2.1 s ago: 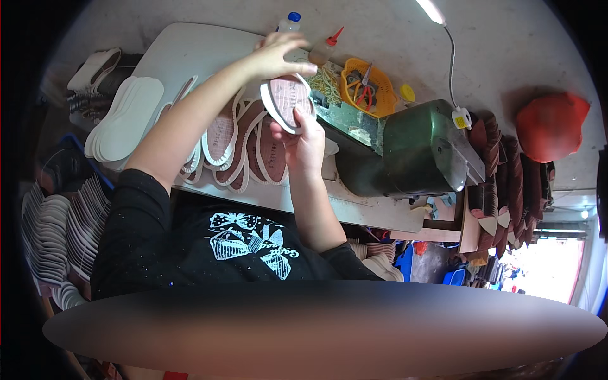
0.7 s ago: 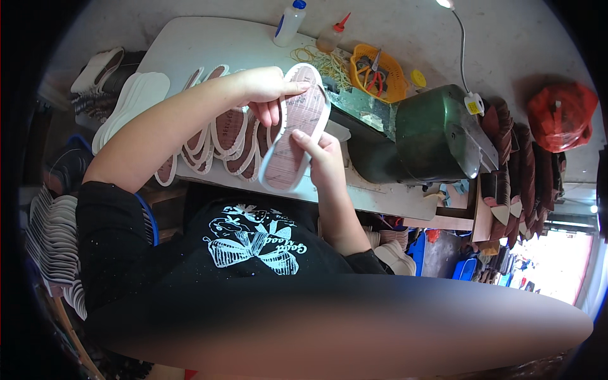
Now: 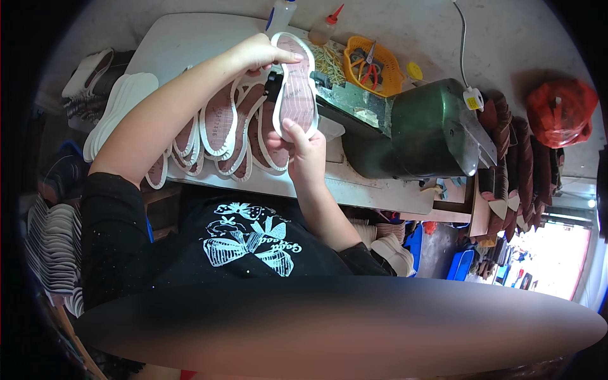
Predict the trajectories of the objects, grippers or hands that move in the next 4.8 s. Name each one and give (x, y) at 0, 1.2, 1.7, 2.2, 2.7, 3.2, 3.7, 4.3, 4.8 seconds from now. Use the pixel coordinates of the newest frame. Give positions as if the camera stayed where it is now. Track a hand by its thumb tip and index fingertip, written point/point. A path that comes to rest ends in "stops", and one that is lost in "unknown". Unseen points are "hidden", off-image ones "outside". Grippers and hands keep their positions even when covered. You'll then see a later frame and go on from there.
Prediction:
pink insole with white edging: (295, 87) (262, 123) (309, 110) (236, 114) (253, 113) (260, 110) (268, 113) (274, 115) (307, 92)
left hand: (299, 60)/(280, 66) (296, 88)/(277, 97) (306, 70)/(275, 78) (234, 68)/(256, 90) (247, 115)/(249, 135) (262, 110)/(256, 131) (267, 106)/(265, 122) (268, 76)/(265, 79) (309, 54)/(294, 55)
right hand: (286, 124)/(278, 124) (313, 89)/(298, 94) (316, 121)/(305, 119) (244, 148)/(246, 143) (270, 135)/(272, 129) (268, 139)/(271, 134) (278, 131)/(284, 132) (291, 146)/(281, 137) (314, 110)/(297, 108)

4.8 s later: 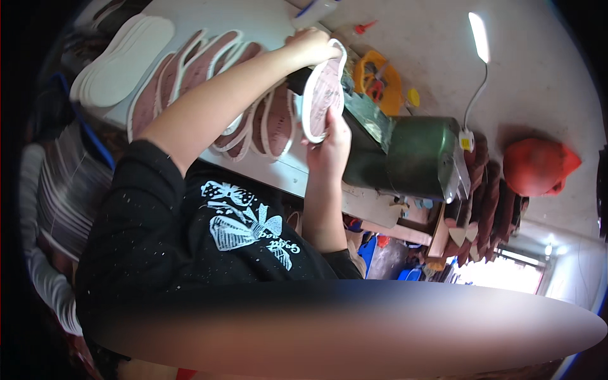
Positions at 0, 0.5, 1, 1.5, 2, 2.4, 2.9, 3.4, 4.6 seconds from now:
pink insole with white edging: (324, 90) (234, 63) stops
pink insole with white edging: (128, 60) (135, 53) (120, 51) (279, 100) (290, 123) (295, 100) (310, 103) (318, 112) (326, 81)
left hand: (338, 55)/(321, 51) (136, 69)/(123, 59) (114, 54)/(111, 55) (286, 132)/(277, 96) (303, 108)/(309, 100) (293, 124)/(294, 97) (292, 116)/(303, 93) (293, 115)/(304, 96) (319, 52)/(317, 51)
right hand: (335, 110)/(317, 103) (246, 103)/(270, 83) (249, 129)/(249, 117) (306, 123)/(305, 107) (298, 126)/(283, 104) (280, 131)/(278, 127) (300, 129)/(292, 125) (294, 136)/(288, 133) (300, 124)/(288, 125)

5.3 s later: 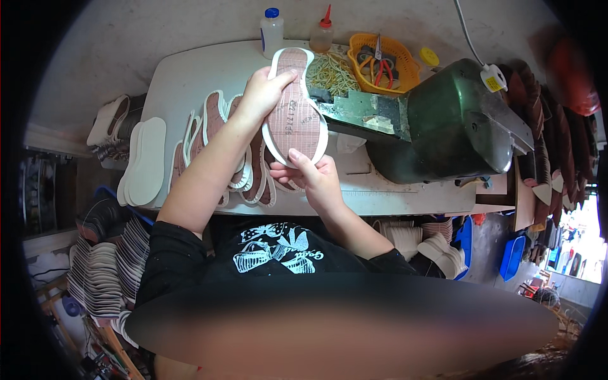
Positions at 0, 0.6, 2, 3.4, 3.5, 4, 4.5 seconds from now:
pink insole with white edging: (293, 109) (277, 100) (292, 127) (257, 103) (251, 109) (281, 155) (308, 129)
left hand: (293, 73)/(294, 76) (290, 94)/(284, 89) (295, 107)/(282, 112) (280, 97)/(269, 101) (279, 101)/(268, 107) (290, 110)/(278, 126) (302, 85)/(277, 103)
right hand: (295, 152)/(282, 157) (306, 110)/(283, 117) (297, 153)/(289, 154) (307, 103)/(286, 110) (307, 103)/(287, 109) (310, 111)/(295, 118) (315, 151)/(302, 152)

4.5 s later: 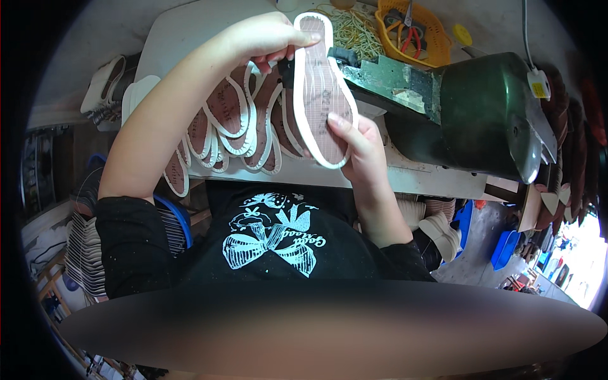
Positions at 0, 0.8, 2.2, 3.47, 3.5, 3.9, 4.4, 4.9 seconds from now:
pink insole with white edging: (321, 91) (221, 93) stops
pink insole with white edging: (142, 94) (142, 94) (149, 105) (286, 141) (286, 144) (293, 155) (306, 180) (306, 186)
left hand: (319, 41)/(287, 60) (146, 358)/(148, 353) (145, 133)/(139, 131) (270, 149)/(271, 137) (264, 146)/(272, 140) (252, 146)/(294, 138) (283, 168)/(308, 143) (276, 185)/(308, 146)
right hand: (331, 120)/(314, 119) (204, 160)/(206, 141) (229, 173)/(226, 156) (285, 167)/(281, 151) (285, 169)/(282, 153) (287, 183)/(285, 171) (279, 193)/(279, 178) (283, 205)/(282, 188)

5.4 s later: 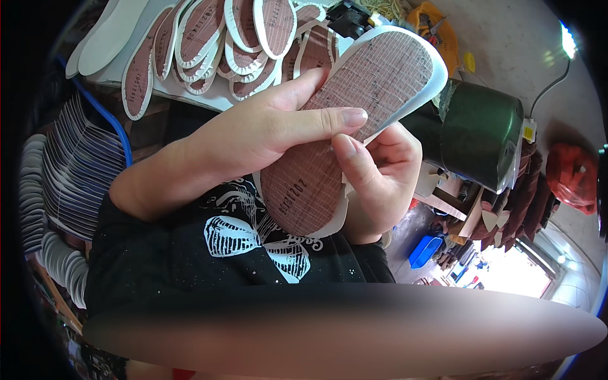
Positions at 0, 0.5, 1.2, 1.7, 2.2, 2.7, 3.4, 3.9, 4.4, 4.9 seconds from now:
pink insole with white edging: (338, 131) (343, 138) (354, 109) (325, 79) (332, 100) (332, 39) (348, 35) (357, 27) (351, 9) outside
left hand: (365, 111)/(363, 91) (352, 118)/(363, 102) (338, 112)/(358, 75) (354, 92)/(358, 53) (361, 97)/(369, 65) (346, 53)/(342, 27) (379, 0)/outside outside outside outside
right hand: (340, 141)/(340, 118) (341, 177)/(341, 133) (355, 134)/(344, 120) (335, 113)/(327, 105) (320, 148)/(312, 134) (314, 84)/(306, 86) (381, 39)/(362, 46) (343, 69)/(323, 68) (367, 35)/(346, 28) (387, 29)/(355, 20)

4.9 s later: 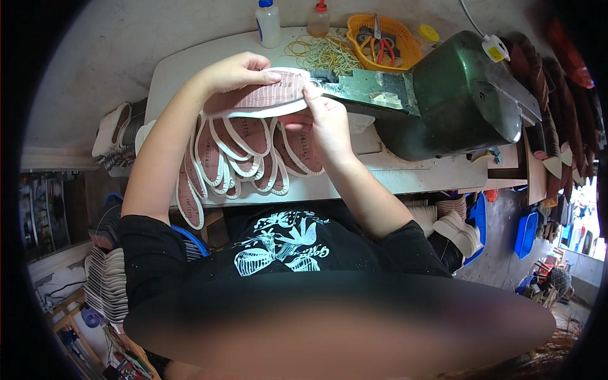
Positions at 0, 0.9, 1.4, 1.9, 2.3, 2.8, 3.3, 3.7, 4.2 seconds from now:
pink insole with white edging: (258, 94) (301, 122) (298, 102) (296, 82) (287, 83) (261, 83) (245, 109) (281, 140) (313, 108)
left hand: (281, 79)/(271, 85) (298, 99)/(277, 118) (290, 74)/(265, 95) (296, 70)/(293, 35) (292, 81)/(283, 78) (289, 82)/(278, 84) (286, 88)/(270, 94) (301, 90)/(287, 109) (296, 65)/(274, 83)
right hand: (310, 86)/(290, 95) (314, 107)/(303, 111) (308, 145)/(301, 149) (304, 101)/(292, 108) (314, 89)/(294, 98) (312, 85)/(292, 93) (311, 85)/(296, 92) (318, 94)/(300, 104) (328, 121)/(308, 130)

